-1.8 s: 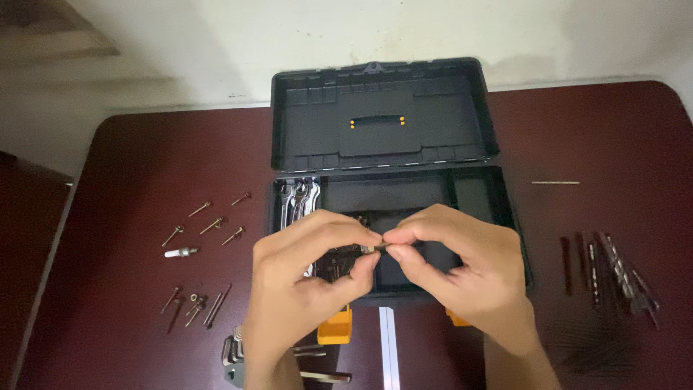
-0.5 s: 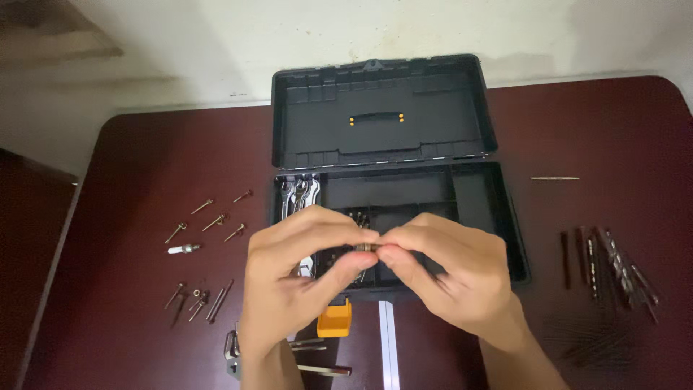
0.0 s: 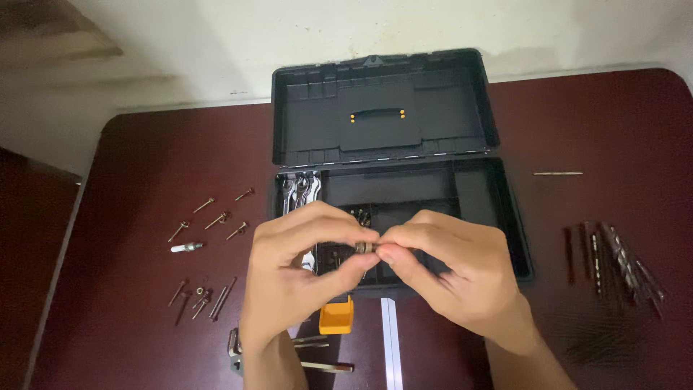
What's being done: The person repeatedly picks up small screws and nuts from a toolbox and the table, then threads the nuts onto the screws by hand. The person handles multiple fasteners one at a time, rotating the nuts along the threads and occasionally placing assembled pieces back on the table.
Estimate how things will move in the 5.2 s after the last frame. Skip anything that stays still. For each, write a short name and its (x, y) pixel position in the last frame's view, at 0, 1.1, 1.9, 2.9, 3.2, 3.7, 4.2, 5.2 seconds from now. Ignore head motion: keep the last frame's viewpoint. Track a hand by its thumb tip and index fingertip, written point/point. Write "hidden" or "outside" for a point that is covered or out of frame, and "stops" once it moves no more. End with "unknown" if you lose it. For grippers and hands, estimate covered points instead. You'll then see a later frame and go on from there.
long metal bolt: (377, 248) (383, 256) (389, 256) (390, 251) (390, 253) (390, 253) (391, 256) (394, 258)
metal hex nut: (368, 248) (370, 254) (377, 256) (380, 250) (380, 253) (381, 252) (382, 255) (388, 257)
left hand: (374, 260)/(370, 232) (378, 271)/(372, 241) (383, 290)/(374, 231) (387, 267)/(378, 232) (387, 275)/(375, 237) (384, 270)/(377, 234) (390, 272)/(381, 243) (398, 270)/(387, 249)
right hand: (382, 251)/(386, 236) (394, 261)/(399, 263) (403, 262)/(411, 267) (404, 256)/(410, 260) (401, 256)/(415, 264) (402, 257)/(412, 262) (400, 261)/(414, 267) (403, 261)/(417, 270)

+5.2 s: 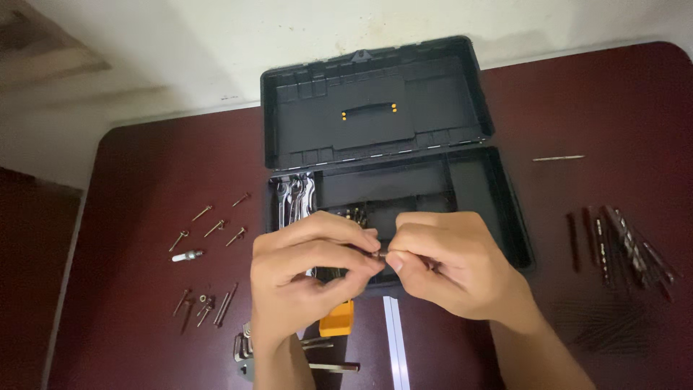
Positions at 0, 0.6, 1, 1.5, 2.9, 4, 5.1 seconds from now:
right hand: (393, 257)/(408, 265) (397, 255)/(408, 259) (394, 256)/(410, 261) (394, 253)/(410, 261) (401, 252)/(401, 252) (401, 251)/(403, 254) (404, 250)/(408, 255)

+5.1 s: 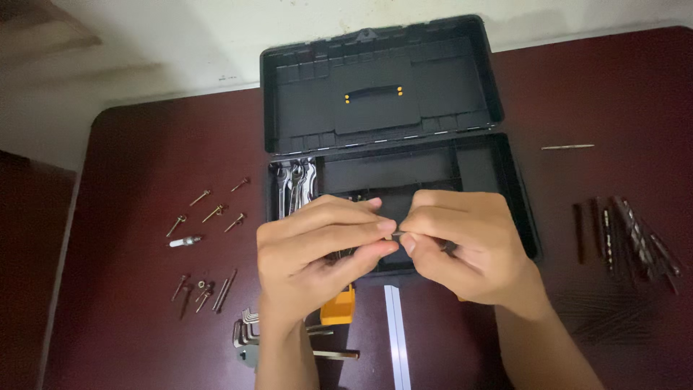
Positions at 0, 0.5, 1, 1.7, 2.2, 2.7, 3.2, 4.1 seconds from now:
left hand: (396, 249)/(384, 225) (398, 249)/(386, 216) (396, 246)/(390, 223) (391, 255)/(381, 221) (394, 248)/(388, 225) (401, 248)/(390, 223) (402, 250)/(397, 236) (407, 254)/(399, 231)
right hand: (408, 236)/(413, 242) (410, 236)/(412, 241) (409, 234)/(410, 239) (409, 238)/(412, 240) (410, 235)/(410, 236) (408, 238)/(410, 238) (410, 239)/(421, 246) (414, 244)/(423, 250)

